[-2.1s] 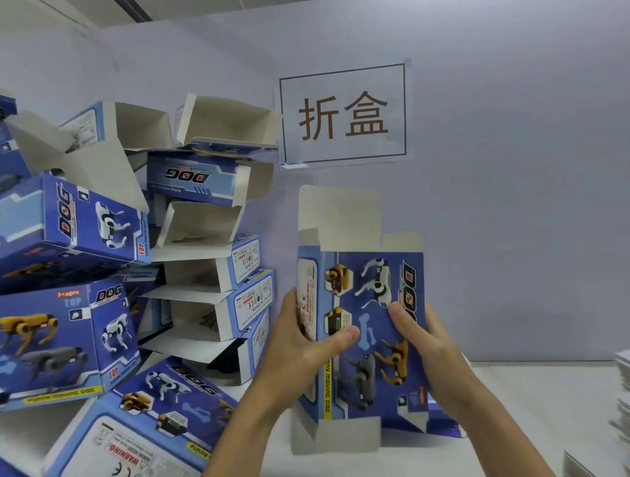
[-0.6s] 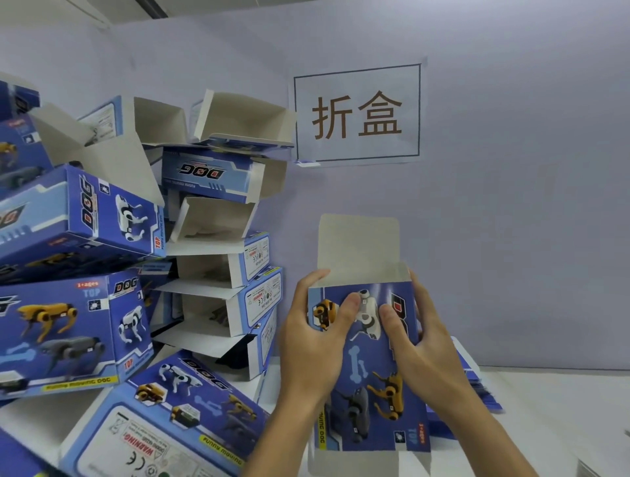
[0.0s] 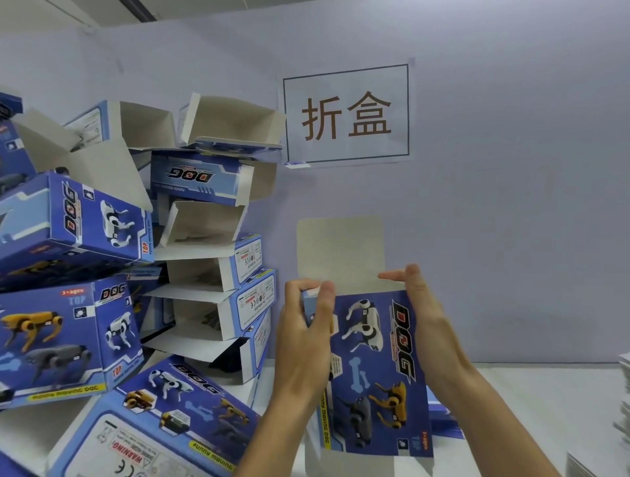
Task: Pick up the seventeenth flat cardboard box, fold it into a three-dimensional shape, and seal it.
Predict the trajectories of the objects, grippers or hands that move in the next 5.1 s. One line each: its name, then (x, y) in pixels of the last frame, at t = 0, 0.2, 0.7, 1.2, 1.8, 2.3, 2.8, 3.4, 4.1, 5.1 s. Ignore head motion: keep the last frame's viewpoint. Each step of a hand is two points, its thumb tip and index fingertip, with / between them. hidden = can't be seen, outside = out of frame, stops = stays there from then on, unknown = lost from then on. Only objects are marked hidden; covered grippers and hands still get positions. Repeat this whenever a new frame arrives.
blue robot dog cardboard box: (370, 366) (370, 372) (365, 378) (349, 365) (365, 356) (439, 396) (409, 410) (407, 420) (389, 395) (339, 372)
left hand: (331, 280)/(329, 290) (312, 292)/(320, 298) (311, 292)/(318, 267) (279, 300)/(303, 299) (281, 276)/(285, 258) (304, 289)/(312, 293) (331, 331)/(337, 336) (333, 342)/(341, 325) (283, 305)/(279, 303) (281, 296)/(300, 300)
right hand: (406, 268)/(374, 279) (387, 288)/(383, 290) (384, 293)/(378, 270) (405, 299)/(380, 303) (409, 277)/(416, 244) (454, 325)/(419, 326) (378, 312)/(365, 341) (372, 333)/(366, 321) (394, 331)/(371, 326) (352, 286)/(340, 289)

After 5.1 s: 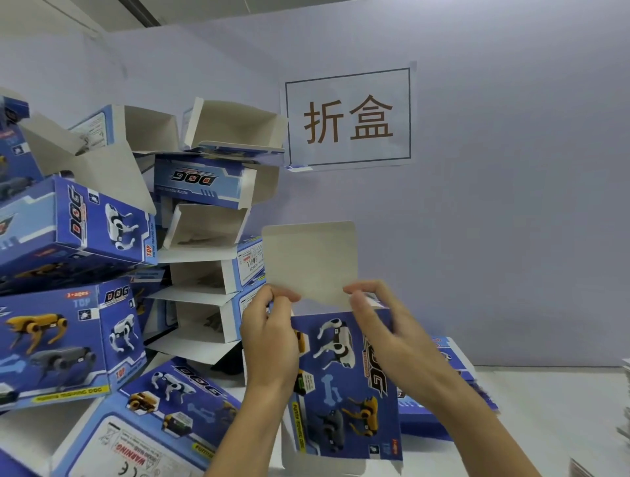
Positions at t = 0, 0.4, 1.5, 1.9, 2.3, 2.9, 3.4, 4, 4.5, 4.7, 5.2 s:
left hand: (283, 299)/(302, 303) (295, 304)/(294, 261) (284, 291)/(310, 288) (317, 291)/(314, 289) (322, 285)/(320, 290) (315, 291)/(327, 288) (315, 289)/(339, 296) (319, 286)/(343, 294) (305, 302)/(330, 297) (314, 297)/(324, 299) (342, 300)/(342, 301)
right hand: (354, 290)/(342, 292) (370, 300)/(365, 274) (382, 300)/(365, 294) (363, 301)/(356, 292) (364, 294)/(358, 290) (371, 306)/(367, 301) (380, 308)/(377, 304) (385, 302)/(377, 302) (380, 303)/(376, 285) (370, 297)/(371, 282) (370, 306)/(379, 280)

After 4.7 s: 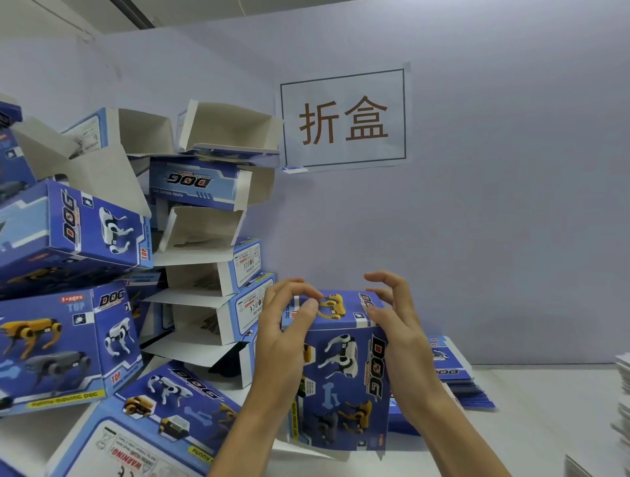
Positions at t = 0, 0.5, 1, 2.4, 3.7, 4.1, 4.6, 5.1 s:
blue robot dog cardboard box: (337, 372) (342, 371) (345, 359) (365, 300) (341, 410) (341, 420) stops
left hand: (310, 298)/(320, 300) (338, 301)/(337, 302) (349, 315)/(345, 292) (307, 304)/(303, 305) (288, 321)/(292, 337) (305, 337)/(288, 355) (288, 338)/(284, 359) (290, 351)/(291, 369)
right hand: (365, 298)/(366, 283) (366, 307)/(374, 280) (420, 294)/(409, 285) (391, 321)/(402, 290) (381, 338)/(388, 363) (382, 327)/(390, 356) (387, 335)/(393, 363) (385, 351)/(385, 362)

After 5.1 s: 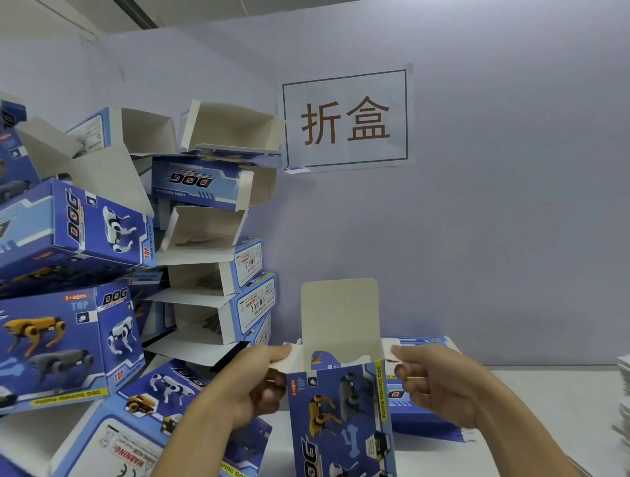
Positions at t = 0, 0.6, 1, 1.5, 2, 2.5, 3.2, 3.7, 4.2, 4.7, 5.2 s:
blue robot dog cardboard box: (341, 418) (344, 421) (342, 419) (344, 425) (341, 426) (338, 430) (342, 430) (342, 435) (331, 415) (353, 385) (362, 372)
left hand: (292, 351)/(293, 369) (297, 339)/(297, 364) (298, 338)/(302, 337) (321, 338)/(330, 338) (330, 332)/(327, 370) (323, 349)/(329, 361) (332, 306)/(339, 288) (324, 304)/(342, 305) (298, 298)/(295, 288) (374, 393)/(362, 305) (330, 306)/(344, 291)
right hand: (387, 351)/(386, 363) (391, 345)/(385, 362) (396, 347)/(389, 316) (386, 329)/(376, 332) (386, 332)/(379, 338) (379, 354)/(378, 348) (381, 299)/(380, 289) (379, 300)/(374, 301) (376, 349)/(360, 329) (424, 329)/(406, 313) (442, 288)/(392, 277)

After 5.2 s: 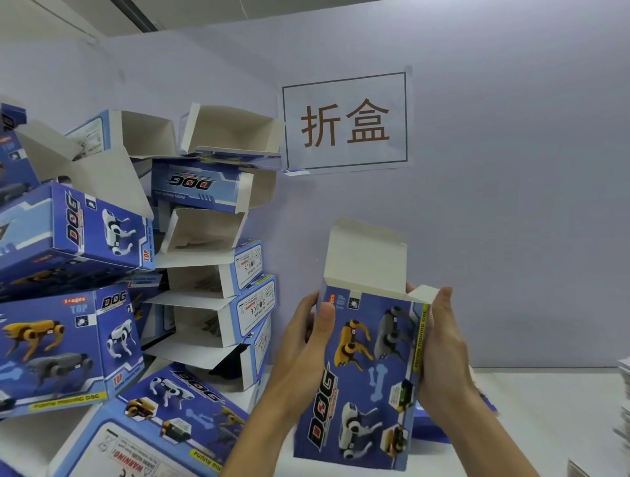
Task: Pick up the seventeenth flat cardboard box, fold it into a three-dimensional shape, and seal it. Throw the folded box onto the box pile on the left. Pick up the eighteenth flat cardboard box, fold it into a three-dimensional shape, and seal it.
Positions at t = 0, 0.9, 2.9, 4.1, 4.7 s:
blue robot dog cardboard box: (362, 376) (366, 373) (332, 79) hidden hidden
blue robot dog cardboard box: (374, 392) (374, 392) (374, 392) (373, 385) (382, 320)
left hand: (330, 309)/(344, 294) (325, 301)/(343, 299) (284, 82)/(323, 111) (359, 410)/(348, 390) (362, 346)/(357, 316)
right hand: (442, 291)/(392, 279) (394, 292)/(382, 308) (428, 360)/(404, 338) (375, 414)/(376, 388) (433, 344)/(416, 336)

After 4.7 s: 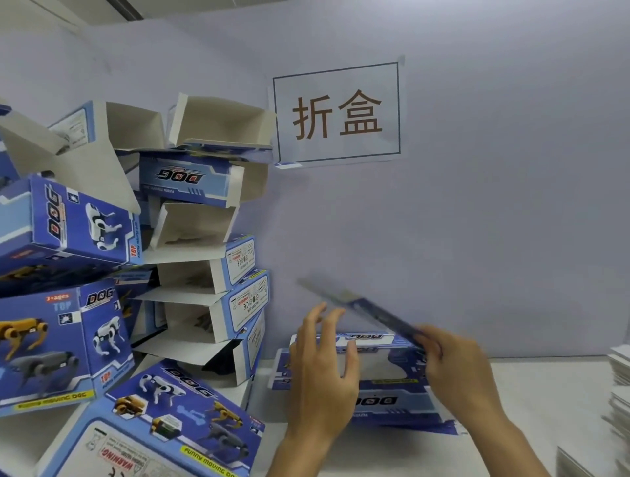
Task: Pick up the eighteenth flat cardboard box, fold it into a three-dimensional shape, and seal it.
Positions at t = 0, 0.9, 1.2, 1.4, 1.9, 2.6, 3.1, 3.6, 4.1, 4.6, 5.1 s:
blue robot dog cardboard box: (374, 313) (364, 320) (359, 331) (369, 330) (347, 355) (350, 368) (356, 370) (351, 368) (347, 373) (389, 336) (383, 407)
left hand: (354, 339)/(349, 309) (348, 315)/(309, 283) (386, 336)/(347, 291) (369, 319)/(349, 301) (338, 301)/(281, 260) (352, 300)/(322, 292) (311, 285)/(301, 254) (310, 282)/(318, 260) (280, 271)/(311, 263) (283, 284)/(294, 271) (299, 311)/(304, 311)
right hand: (425, 335)/(409, 328) (401, 312)/(402, 295) (376, 308)/(374, 288) (391, 299)/(397, 276) (356, 326)/(372, 283) (358, 332)/(368, 291) (384, 290)/(385, 270) (392, 282)/(372, 268) (383, 279)/(367, 270) (444, 264)/(430, 258) (395, 302)/(352, 334)

